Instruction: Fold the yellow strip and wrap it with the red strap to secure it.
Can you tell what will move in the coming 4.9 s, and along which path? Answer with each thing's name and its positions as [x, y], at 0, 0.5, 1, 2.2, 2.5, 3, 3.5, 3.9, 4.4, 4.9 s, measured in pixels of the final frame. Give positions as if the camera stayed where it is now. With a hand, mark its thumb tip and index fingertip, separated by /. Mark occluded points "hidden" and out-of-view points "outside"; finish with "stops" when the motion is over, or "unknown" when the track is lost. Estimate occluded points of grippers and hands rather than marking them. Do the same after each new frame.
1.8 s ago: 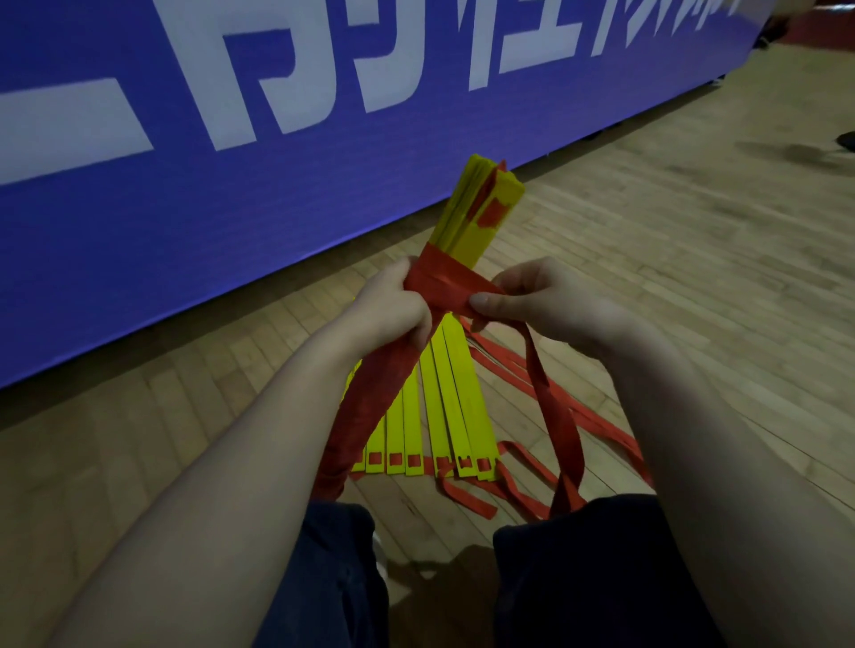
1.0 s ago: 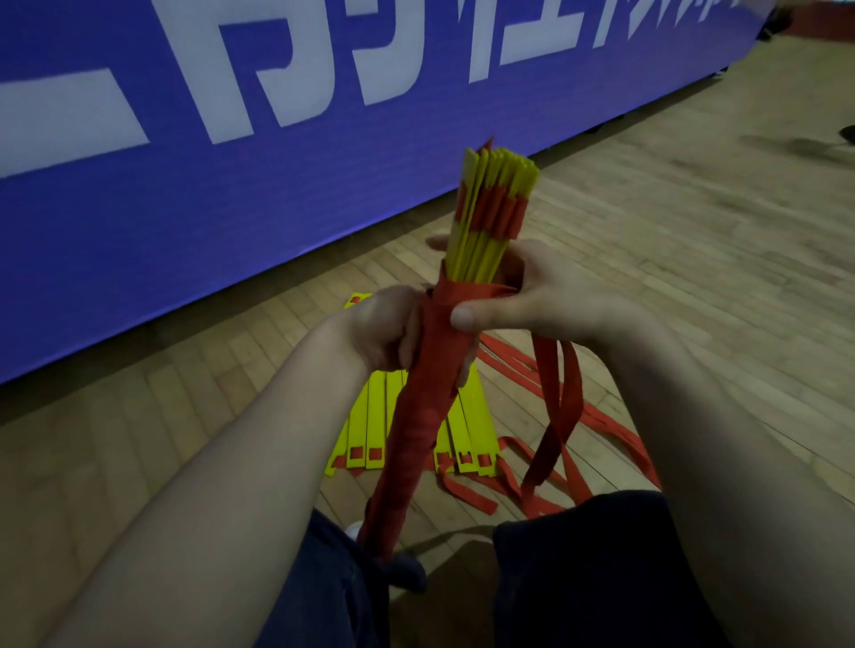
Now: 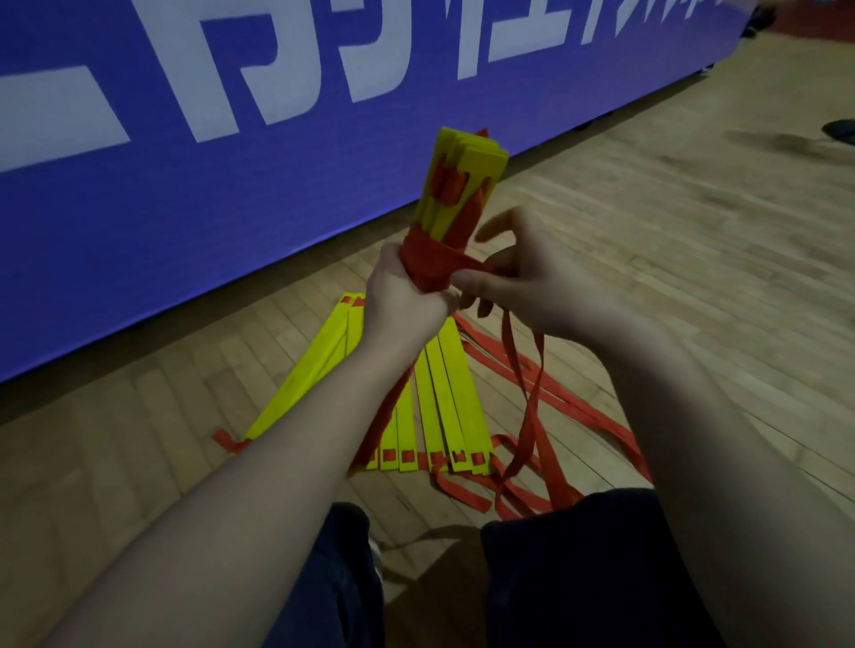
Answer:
bundle of yellow slats with red strap: [427, 267] [424, 260] [411, 259] [438, 336] [440, 326] [438, 288] [441, 255] [420, 229] [408, 241] [428, 300]
left hand: [465, 294]/[428, 254] [442, 281]/[426, 242] [435, 260]/[402, 243] [442, 326]/[446, 319] [444, 341]/[473, 315] [418, 279]/[424, 246] [485, 276]/[438, 180] [423, 255]/[384, 171] [407, 274]/[391, 193] [429, 318]/[447, 265]
right hand: [451, 282]/[474, 251] [460, 295]/[449, 308] [403, 324]/[436, 317] [480, 301]/[494, 291] [489, 298]/[507, 292] [462, 220]/[496, 225] [456, 218]/[491, 229] [449, 285]/[472, 239] [468, 272]/[447, 288] [486, 261]/[502, 282]

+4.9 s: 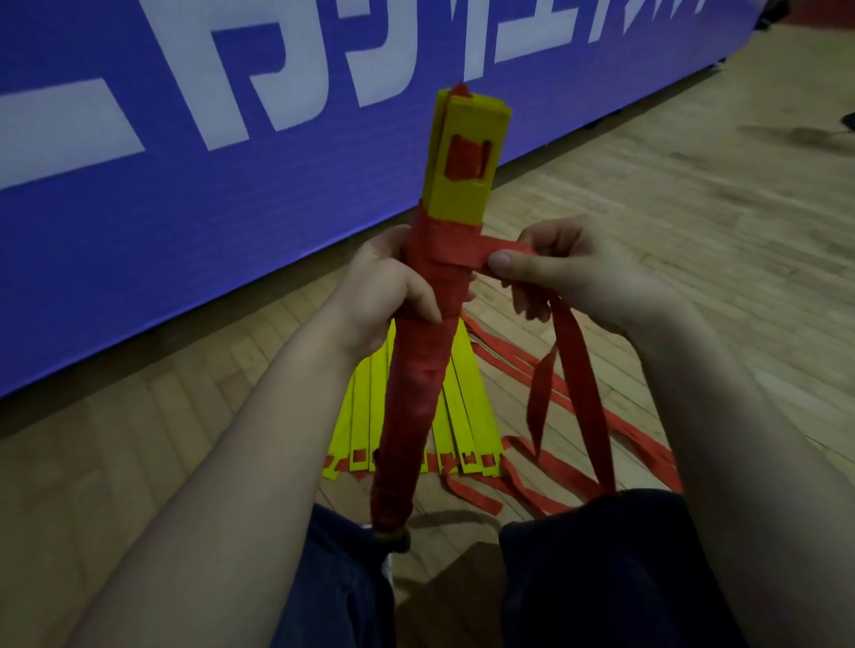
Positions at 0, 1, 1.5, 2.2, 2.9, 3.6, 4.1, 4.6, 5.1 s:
bundle of yellow slats with red strap: [434, 301] [479, 260] [437, 257] [433, 317] [475, 317] [441, 253] [422, 236] [401, 237] [393, 282]
left hand: [435, 319]/[453, 266] [504, 284]/[465, 204] [458, 279]/[451, 211] [431, 321]/[468, 276] [455, 287]/[498, 264] [467, 252]/[419, 164] [419, 255]/[388, 158] [411, 245]/[374, 160] [414, 280]/[404, 213]
right hand: [491, 261]/[508, 282] [472, 213]/[479, 225] [497, 299]/[497, 284] [523, 268]/[511, 273] [480, 236]/[486, 243] [490, 279]/[500, 268] [474, 307]/[459, 279] [517, 311]/[469, 296] [498, 246]/[513, 292]

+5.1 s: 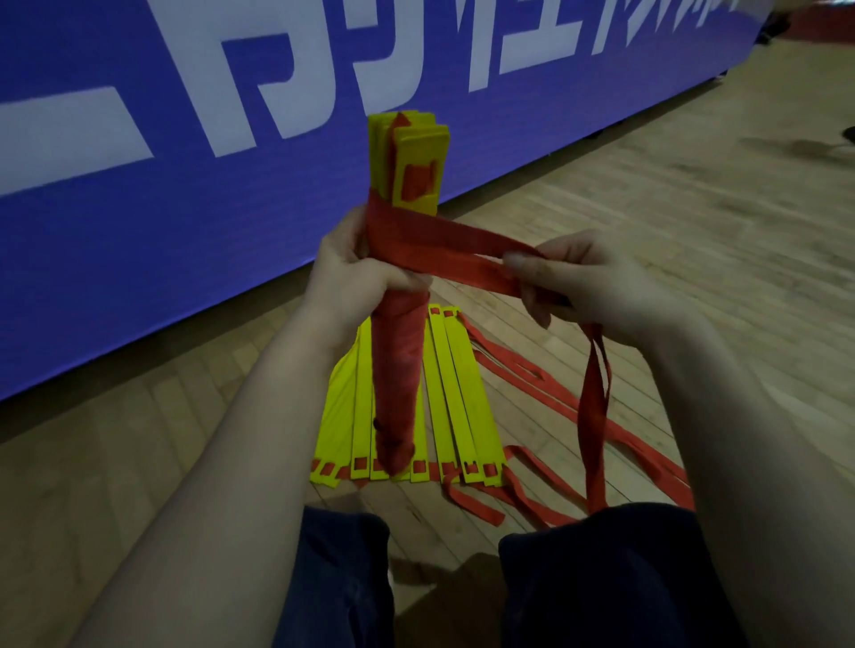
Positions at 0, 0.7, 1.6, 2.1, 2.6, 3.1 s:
bundle of yellow slats with red strap: [401, 291] [399, 324] [424, 275] [446, 340] [494, 284] [451, 269]
left hand: [421, 290]/[412, 223] [402, 292]/[419, 253] [422, 280]/[432, 242] [442, 339]/[489, 292] [528, 298]/[498, 245] [465, 267]/[438, 223]
right hand: [506, 257]/[520, 303] [511, 295]/[480, 327] [458, 268]/[468, 274] [472, 279]/[458, 247] [481, 212]/[499, 209] [464, 255]/[508, 246]

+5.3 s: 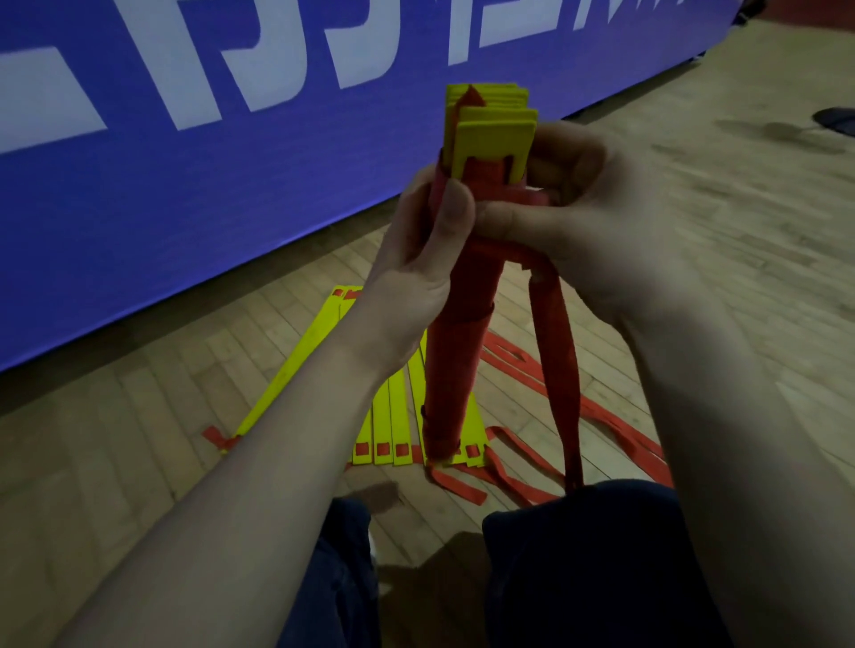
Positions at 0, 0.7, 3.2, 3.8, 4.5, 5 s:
bundle of yellow slats with red strap: [472, 274] [398, 283] [472, 295] [456, 238] [398, 227] [387, 225]
left hand: [510, 187]/[486, 190] [419, 165]/[417, 166] [417, 189]/[469, 228] [475, 258]/[434, 220] [420, 248]/[374, 216] [403, 247]/[359, 207]
right hand: [464, 211]/[474, 154] [466, 288]/[464, 244] [431, 228]/[464, 198] [450, 182]/[478, 168] [500, 288]/[502, 251] [485, 268]/[485, 233]

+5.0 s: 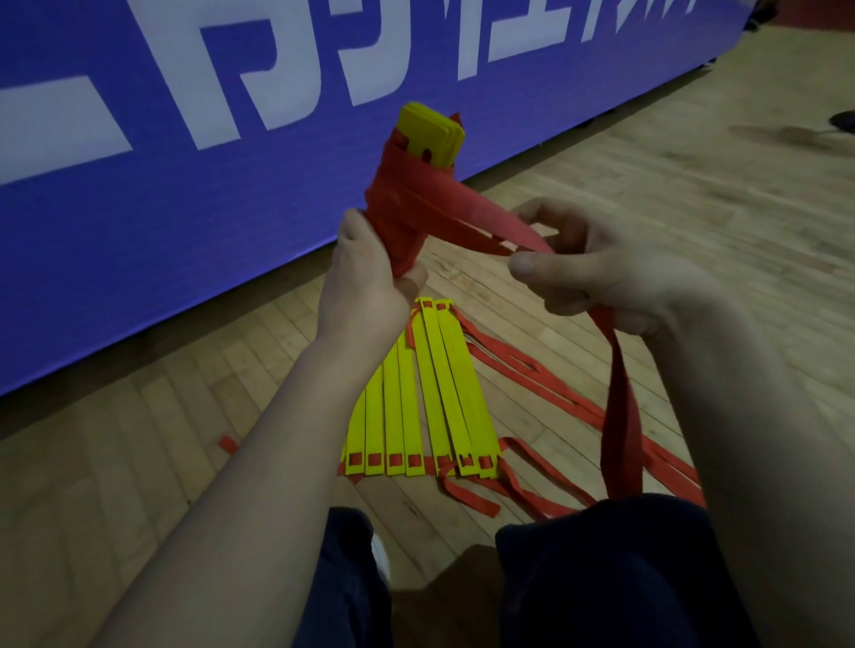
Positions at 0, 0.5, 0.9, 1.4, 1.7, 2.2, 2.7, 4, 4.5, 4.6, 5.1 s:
bundle of yellow slats with red strap: [401, 240] [402, 244] [404, 295] [468, 342] [480, 347] [503, 295] [471, 294] [398, 330] [436, 348] [439, 358] [435, 313]
left hand: [416, 261]/[373, 222] [421, 256]/[378, 217] [440, 306]/[436, 266] [466, 332]/[518, 304] [451, 323]/[544, 314] [467, 242]/[490, 223] [488, 261]/[471, 211] [375, 162]/[431, 202] unknown
right hand: [498, 282]/[496, 248] [526, 281]/[522, 268] [514, 244]/[521, 269] [535, 228]/[525, 210] [534, 282]/[485, 255] [490, 236]/[502, 213] [482, 244]/[470, 200] [484, 272]/[491, 288] [456, 298]/[430, 293] [448, 301]/[431, 308] [444, 256]/[445, 287]

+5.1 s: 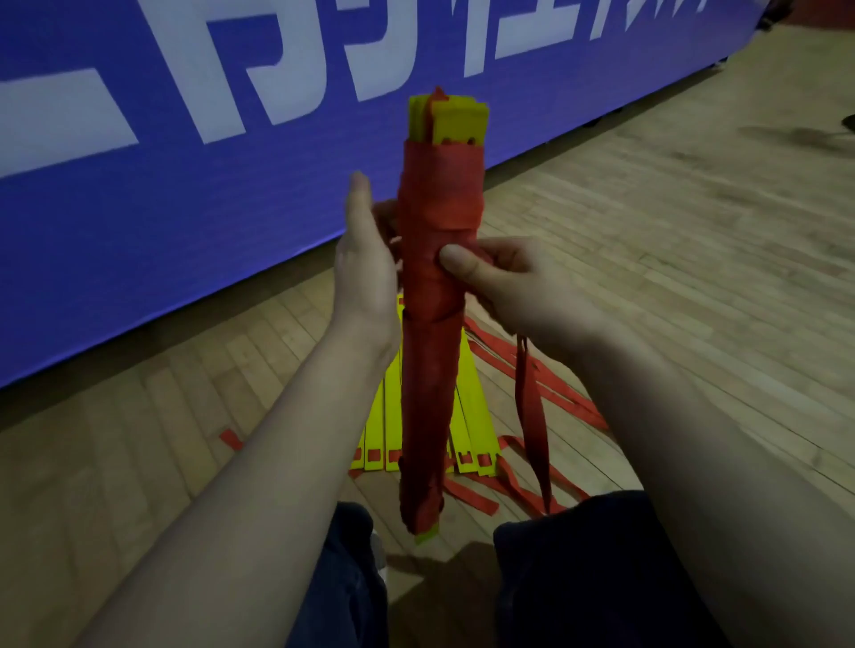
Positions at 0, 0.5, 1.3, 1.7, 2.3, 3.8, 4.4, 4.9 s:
bundle of yellow slats with red strap: [433, 307] [467, 286] [464, 273] [482, 302] [518, 230] [490, 263] [515, 243] [522, 217]
left hand: [367, 175]/[410, 215] [501, 228]/[475, 226] [463, 224]/[470, 221] [483, 254]/[539, 278] [560, 313]/[491, 250] [515, 259]/[512, 246] [488, 214]/[510, 218] [527, 293]/[490, 225]
right hand: [443, 251]/[443, 281] [495, 202]/[512, 202] [513, 213]/[522, 226] [505, 236]/[474, 239] [484, 178]/[531, 187] [521, 209]/[522, 228] [544, 190]/[537, 191] [543, 153]/[549, 167]

